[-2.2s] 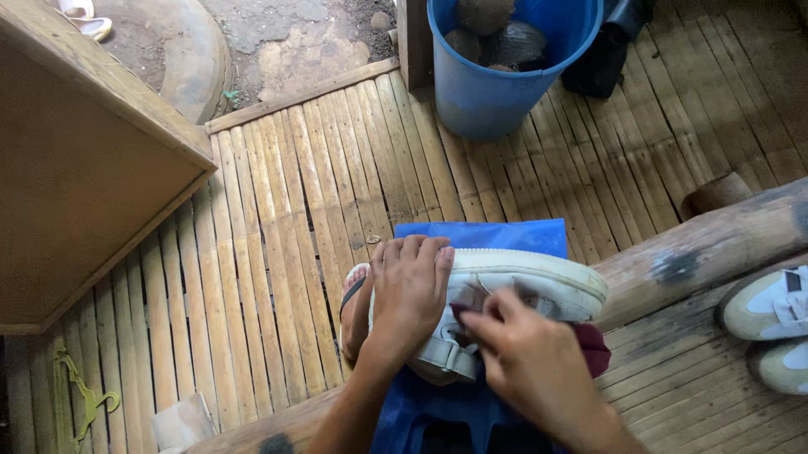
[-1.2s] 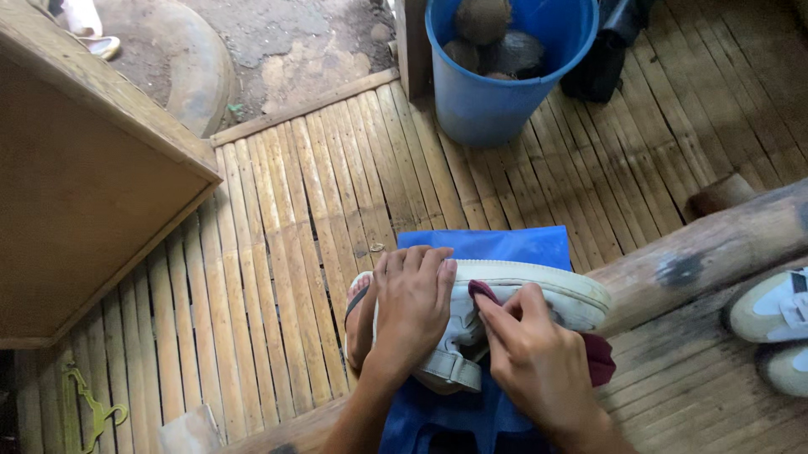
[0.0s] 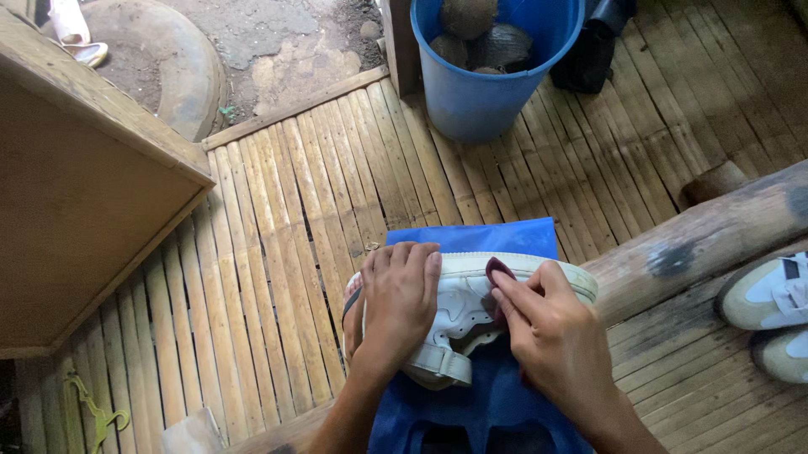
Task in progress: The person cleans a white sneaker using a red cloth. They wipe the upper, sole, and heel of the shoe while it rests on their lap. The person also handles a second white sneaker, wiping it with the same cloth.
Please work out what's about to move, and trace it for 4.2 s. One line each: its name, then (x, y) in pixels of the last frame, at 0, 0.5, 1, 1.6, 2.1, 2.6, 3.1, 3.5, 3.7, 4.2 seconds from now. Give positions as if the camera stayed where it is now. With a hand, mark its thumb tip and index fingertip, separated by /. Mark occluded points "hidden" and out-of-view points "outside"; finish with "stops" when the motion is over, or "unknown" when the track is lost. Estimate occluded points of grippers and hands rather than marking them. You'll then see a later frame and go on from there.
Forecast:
dark red cloth: (502, 277) (521, 290) (593, 320) (581, 290) (564, 268) (532, 253) (569, 267) (544, 256) (553, 261) (546, 277)
left hand: (436, 256)/(433, 247) (435, 257)/(435, 251) (439, 257)/(433, 249) (438, 254)/(432, 246) (433, 255)/(429, 248) (433, 256)/(429, 246) (383, 243)/(385, 236) (382, 247)/(385, 235) (394, 247)/(392, 238) (410, 250)/(414, 255)
right hand: (498, 298)/(497, 274) (525, 318)/(518, 292) (593, 303)/(585, 284) (545, 276)/(523, 258) (571, 269)/(561, 259) (538, 258)/(533, 251) (574, 276)/(570, 268) (423, 280)/(411, 262) (436, 288)/(423, 270) (561, 288)/(550, 272)

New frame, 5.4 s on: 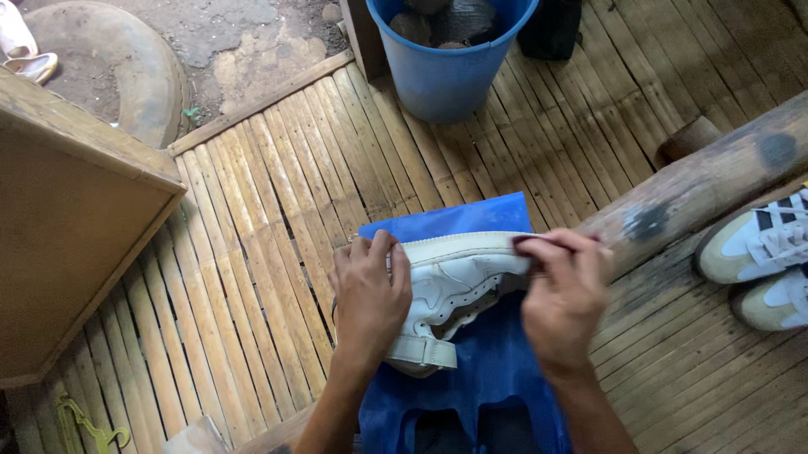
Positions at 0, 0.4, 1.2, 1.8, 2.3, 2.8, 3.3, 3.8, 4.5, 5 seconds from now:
dark red cloth: (528, 247) (557, 254) (550, 258) (525, 252) (555, 258) (520, 253) (554, 251) (518, 252) (520, 237) (511, 247)
left hand: (401, 249)/(395, 247) (402, 248)/(393, 247) (399, 247)/(392, 244) (397, 247)/(390, 247) (398, 245)/(392, 245) (397, 246)/(392, 244) (395, 245)/(385, 232) (394, 245)/(384, 219) stops
right hand: (534, 257)/(525, 243) (557, 258)/(552, 249) (550, 266)/(548, 253) (510, 264)/(501, 246) (566, 266)/(558, 250) (508, 267)/(488, 245) (561, 253)/(555, 243) (507, 266)/(482, 246) (540, 247)/(525, 232) (518, 267)/(492, 246)

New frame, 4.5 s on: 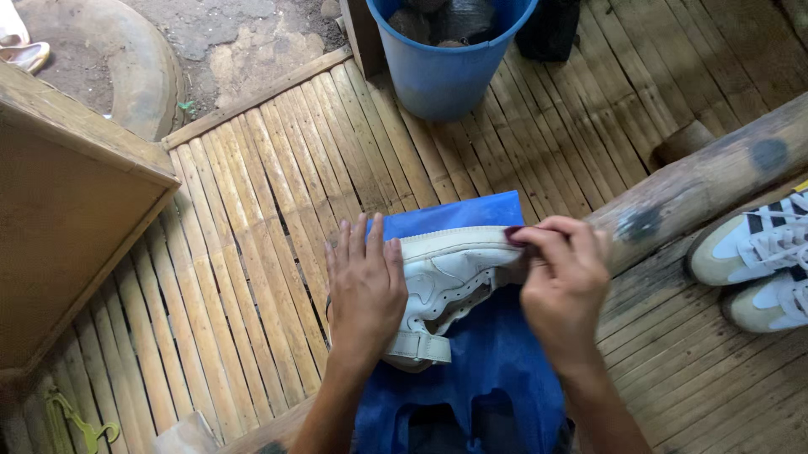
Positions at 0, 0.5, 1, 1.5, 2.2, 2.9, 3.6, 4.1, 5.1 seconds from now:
dark red cloth: (518, 237) (508, 247) (523, 250) (520, 249) (559, 236) (545, 248) (513, 239) (516, 264) (523, 299)
left hand: (393, 241)/(374, 217) (391, 242)/(376, 220) (388, 243)/(376, 223) (391, 243)/(381, 224) (384, 244)/(373, 224) (337, 238)/(340, 215) (325, 238)/(347, 224) (327, 235)/(354, 224) (347, 236)/(369, 234)
right hand: (537, 247)/(522, 232) (515, 267)/(490, 246) (538, 257)/(526, 245) (484, 271)/(457, 248) (478, 238)/(460, 226) (450, 254)/(432, 239) (397, 259)/(378, 250) (411, 301)/(386, 282) (439, 307)/(415, 280)

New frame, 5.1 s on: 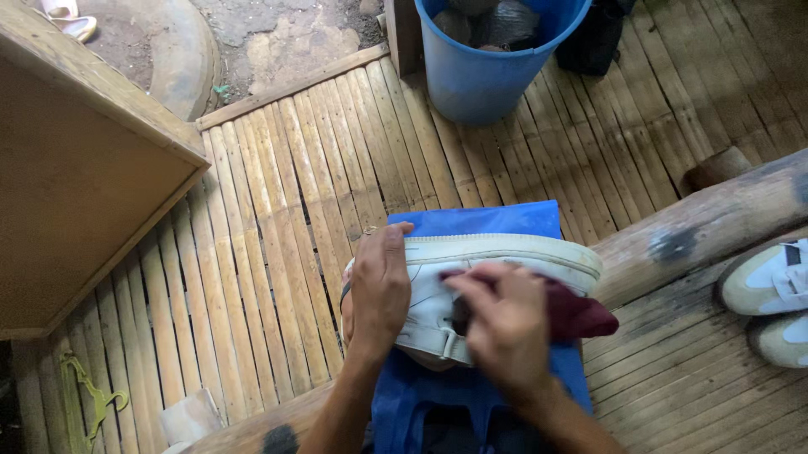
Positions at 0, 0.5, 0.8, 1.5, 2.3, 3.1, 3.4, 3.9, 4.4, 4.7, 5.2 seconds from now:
dark red cloth: (566, 309) (578, 317) (572, 280) (593, 241) (591, 235) (571, 238) (618, 298) (544, 237) (579, 249) (590, 250) (597, 259)
left hand: (389, 228)/(407, 229) (423, 243)/(417, 236) stops
right hand: (475, 309)/(454, 279) (486, 302)/(467, 272) (540, 274)/(535, 247) (596, 251)/(600, 232) (594, 240)/(592, 223) (588, 212)/(579, 197) (539, 218)/(531, 207) (559, 220)/(553, 198) (611, 233)/(571, 222) (623, 238)/(566, 227) (624, 245)/(567, 235)

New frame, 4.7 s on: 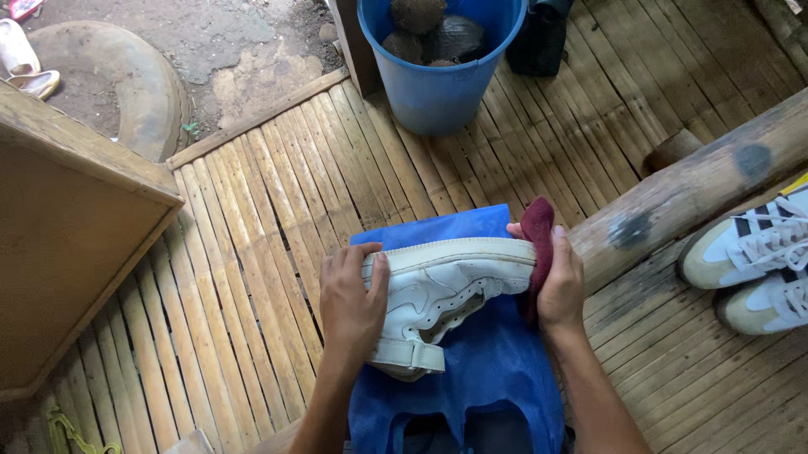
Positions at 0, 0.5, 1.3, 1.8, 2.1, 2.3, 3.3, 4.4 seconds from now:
white high-top sneaker with ankle strap: (433, 290) (434, 290) (430, 297) (431, 290) (444, 258) (433, 249) (413, 281) (429, 293)
dark red cloth: (539, 243) (548, 251) (552, 260) (535, 263) (530, 263) (532, 259) (451, 236) (472, 245)
left hand: (381, 255)/(376, 249) (381, 255)/(376, 249) (495, 298)/(488, 222) (470, 257)/(459, 217) (436, 229)/(433, 175) (408, 224)/(408, 177) (371, 163)/(399, 179) (406, 178)/(421, 187)
right hand: (565, 229)/(516, 225) (568, 236)/(519, 232) (566, 249)/(538, 240) (563, 249)/(535, 251) (563, 246)/(541, 258) (568, 244)/(543, 254) (428, 241)/(447, 215) (475, 250)/(470, 229)

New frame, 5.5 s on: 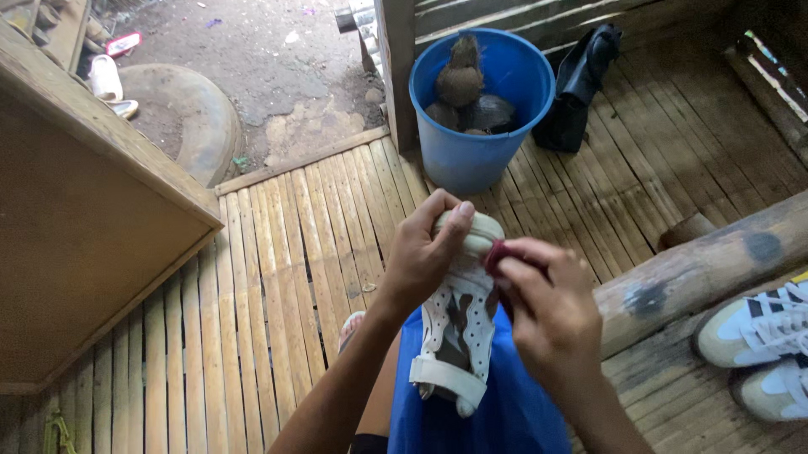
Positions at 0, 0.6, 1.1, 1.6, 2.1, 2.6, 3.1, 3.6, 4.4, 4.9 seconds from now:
white high-top sneaker with ankle strap: (457, 309) (457, 310) (460, 311) (463, 313) (464, 312) (469, 313) (473, 316) (456, 313) (450, 350) (420, 362)
dark red cloth: (500, 261) (510, 261) (545, 288) (515, 281) (515, 271) (526, 276) (532, 266) (504, 314) (530, 341) (571, 340)
left hand: (466, 207)/(466, 223) (469, 212)/(468, 227) (468, 225)/(474, 222) (476, 224)/(474, 224) (480, 222)/(474, 224) (492, 224)/(484, 223) (507, 233)/(494, 227) (436, 219)/(440, 234) (337, 249)/(366, 249) (304, 281)/(336, 277)
right hand: (498, 280)/(499, 261) (504, 262)/(506, 243) (569, 241)/(554, 236) (510, 263)/(519, 253) (516, 257)/(520, 239) (529, 254)/(529, 242) (535, 241)/(535, 226) (500, 287)/(493, 279) (514, 330)/(534, 324) (560, 316)/(584, 286)

